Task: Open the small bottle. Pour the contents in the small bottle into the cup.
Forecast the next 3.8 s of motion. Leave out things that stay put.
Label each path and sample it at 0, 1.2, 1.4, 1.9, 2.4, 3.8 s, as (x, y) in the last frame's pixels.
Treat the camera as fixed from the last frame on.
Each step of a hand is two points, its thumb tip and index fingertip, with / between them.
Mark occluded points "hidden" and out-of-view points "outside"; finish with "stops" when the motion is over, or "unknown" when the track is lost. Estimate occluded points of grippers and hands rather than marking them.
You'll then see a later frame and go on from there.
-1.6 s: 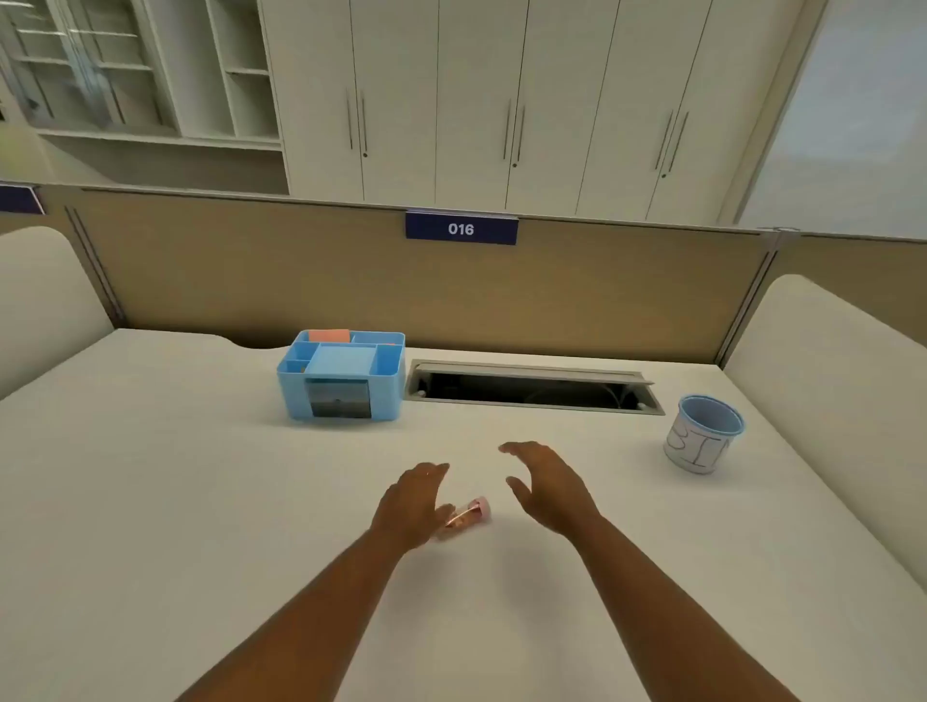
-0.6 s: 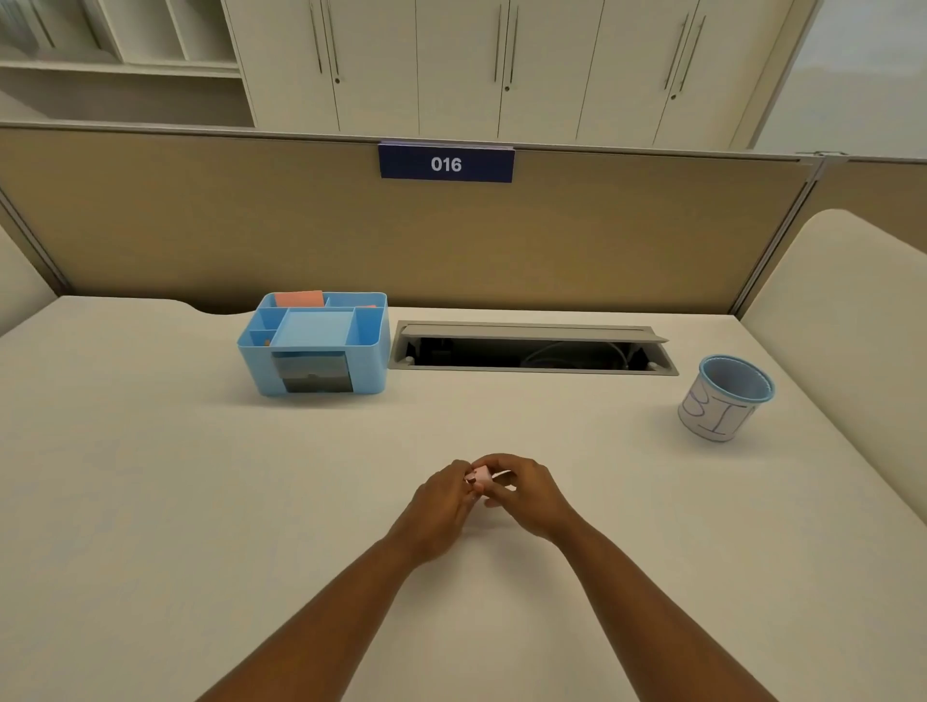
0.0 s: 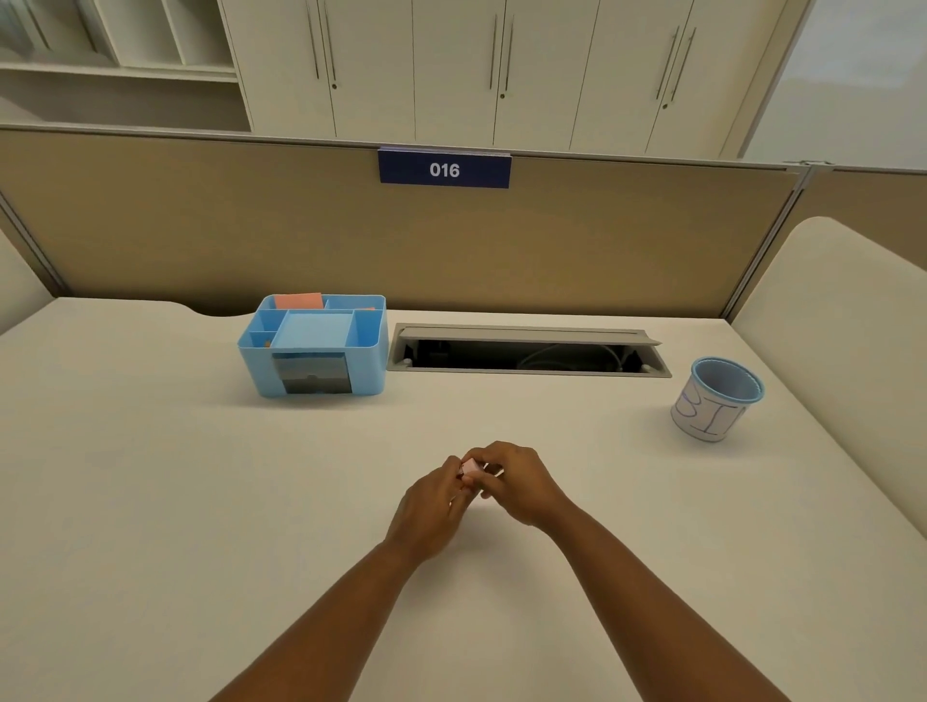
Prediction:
small clear bottle: hidden (454, 465) (444, 461) (438, 456) (487, 449) (762, 374)
pink bottle cap: (471, 469) (509, 462) (506, 482) (502, 499) (503, 508) hidden
left hand: (475, 475)/(468, 482) (473, 472)/(468, 455) (464, 468)/(454, 444) (455, 463)/(440, 441) (499, 444)/(484, 419) (691, 410)/(712, 360)
right hand: (466, 464)/(459, 475) (499, 473)/(495, 456) (500, 491)/(494, 480) (497, 515)/(499, 490) (510, 450)/(493, 446) (767, 368)/(798, 366)

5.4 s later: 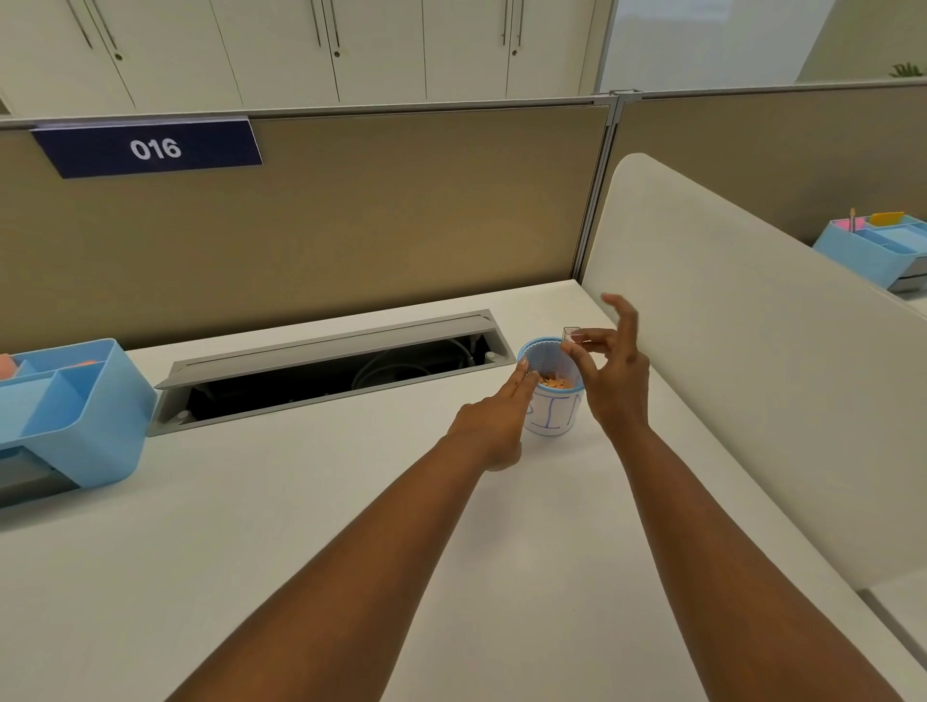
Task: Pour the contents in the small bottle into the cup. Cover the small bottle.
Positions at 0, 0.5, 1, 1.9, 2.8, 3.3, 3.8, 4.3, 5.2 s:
small clear bottle: (574, 337) (582, 335) (599, 331) (569, 375) (391, 406) (172, 510) (117, 569) (161, 519) (181, 516)
pink bottle cap: (270, 618) (270, 618) (270, 618) (270, 618) (270, 618) (270, 618) (271, 625) (224, 508) (219, 508)
left hand: (504, 439)/(532, 365) (506, 441)/(531, 365) (502, 440)/(531, 366) (509, 441)/(534, 363) (395, 398)/(394, 376) (178, 510)/(182, 473) (128, 570)/(125, 536) (169, 539)/(171, 497) (191, 532)/(203, 488)
right hand: (566, 337)/(597, 302) (575, 335)/(589, 311) (621, 327)/(619, 339) (571, 354)/(574, 333) (433, 428)/(403, 454) (268, 655)/(253, 584) (270, 625)/(264, 612) (200, 530)/(227, 486) (212, 532)/(212, 486)

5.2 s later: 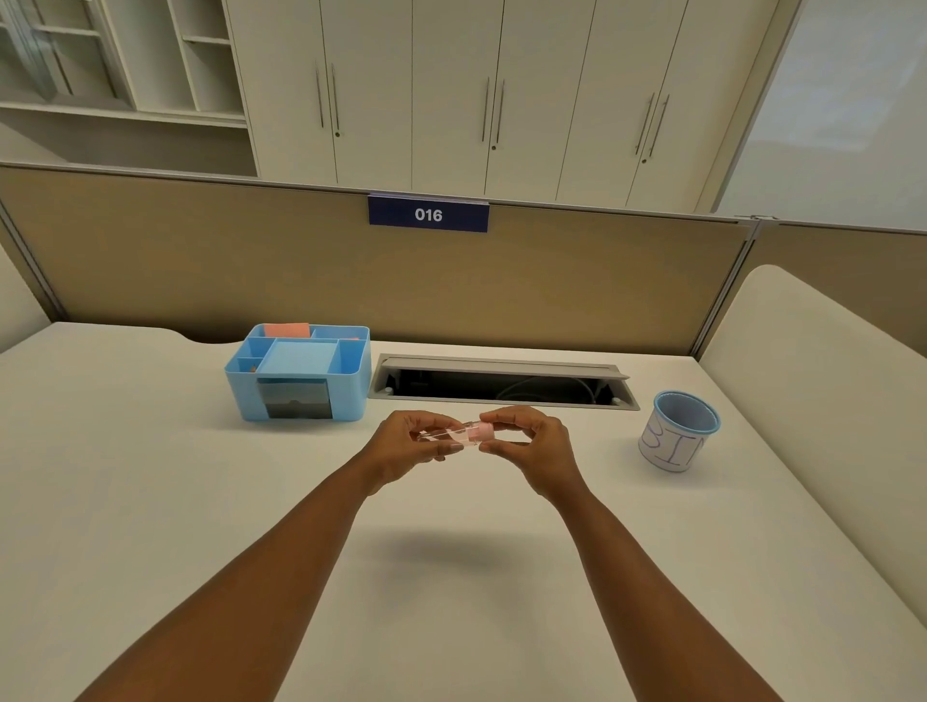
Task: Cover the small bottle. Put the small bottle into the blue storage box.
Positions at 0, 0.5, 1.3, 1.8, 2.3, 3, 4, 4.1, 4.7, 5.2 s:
small clear bottle: (450, 434) (454, 439) (457, 444) (457, 451) (456, 445) (461, 437) (436, 463) (422, 457) (347, 381) (308, 357)
pink bottle cap: (482, 431) (481, 433) (482, 437) (482, 441) (478, 434) (482, 431) (462, 463) (453, 455) (372, 385) (333, 360)
left hand: (459, 443)/(460, 423) (457, 448)/(458, 427) (460, 453)/(463, 427) (456, 450)/(463, 444) (458, 439)/(467, 445) (470, 439)/(471, 432) (430, 454)/(422, 439) (387, 434)/(375, 421) (259, 414)/(245, 360) (263, 420)/(249, 363)
right hand: (478, 444)/(480, 418) (479, 443)/(481, 421) (482, 437)/(479, 423) (481, 455)/(474, 427) (482, 438)/(474, 418) (480, 432)/(474, 418) (451, 468)/(451, 450) (443, 460)/(444, 443) (361, 382)/(375, 373) (324, 352)/(338, 349)

